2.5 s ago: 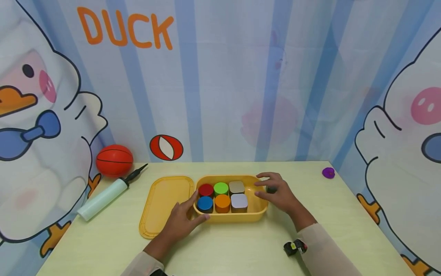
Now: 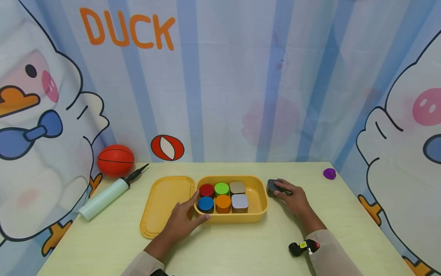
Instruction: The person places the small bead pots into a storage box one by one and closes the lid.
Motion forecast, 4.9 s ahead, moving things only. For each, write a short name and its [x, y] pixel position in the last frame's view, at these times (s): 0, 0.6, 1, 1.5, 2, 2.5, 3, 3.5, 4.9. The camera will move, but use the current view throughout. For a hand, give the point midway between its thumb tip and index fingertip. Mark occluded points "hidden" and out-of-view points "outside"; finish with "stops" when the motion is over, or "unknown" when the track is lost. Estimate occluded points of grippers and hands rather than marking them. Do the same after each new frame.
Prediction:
dark gray-lidded bead pot: [274, 187] [274, 184] [274, 178] [270, 175] [261, 178] [255, 185] [255, 187] [254, 190] [253, 195]
right hand: [271, 183] [271, 181] [272, 176] [268, 174] [261, 178] [255, 183] [254, 185] [252, 187] [252, 190]

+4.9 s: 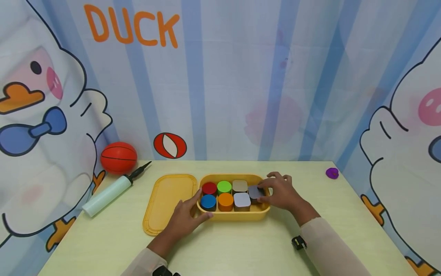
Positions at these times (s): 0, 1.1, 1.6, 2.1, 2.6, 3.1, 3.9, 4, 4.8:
right hand: [254, 188] [257, 184] [252, 180] [228, 176] [209, 180] [194, 188] [176, 202] [176, 203] [177, 208]

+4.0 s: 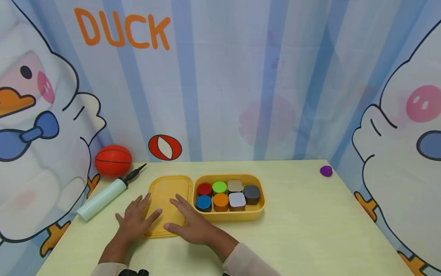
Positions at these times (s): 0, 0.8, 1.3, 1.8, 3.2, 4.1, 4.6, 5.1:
yellow storage box lid: [167, 205] [167, 205] [168, 206] [168, 204] [164, 182] [190, 182] [204, 169] [213, 162]
left hand: [160, 197] [163, 199] [164, 203] [164, 202] [157, 183] [175, 179] [175, 172] [187, 168]
right hand: [170, 205] [172, 209] [173, 212] [170, 215] [180, 198] [213, 165] [230, 161] [239, 161]

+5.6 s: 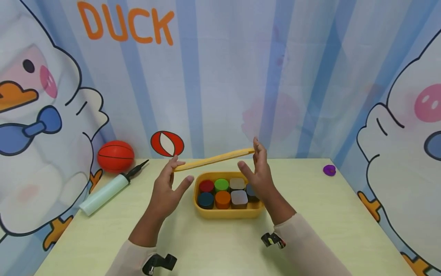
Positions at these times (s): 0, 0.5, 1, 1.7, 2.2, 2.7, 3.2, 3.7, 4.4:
yellow storage box lid: [214, 159] [215, 164] [219, 167] [224, 175] [229, 180] [231, 184] [231, 188] stops
left hand: [192, 167] [193, 171] [198, 172] [203, 180] [205, 182] [207, 187] [207, 191] [209, 194] [208, 195]
right hand: [245, 148] [240, 158] [243, 166] [248, 173] [252, 180] [255, 184] [255, 189] stops

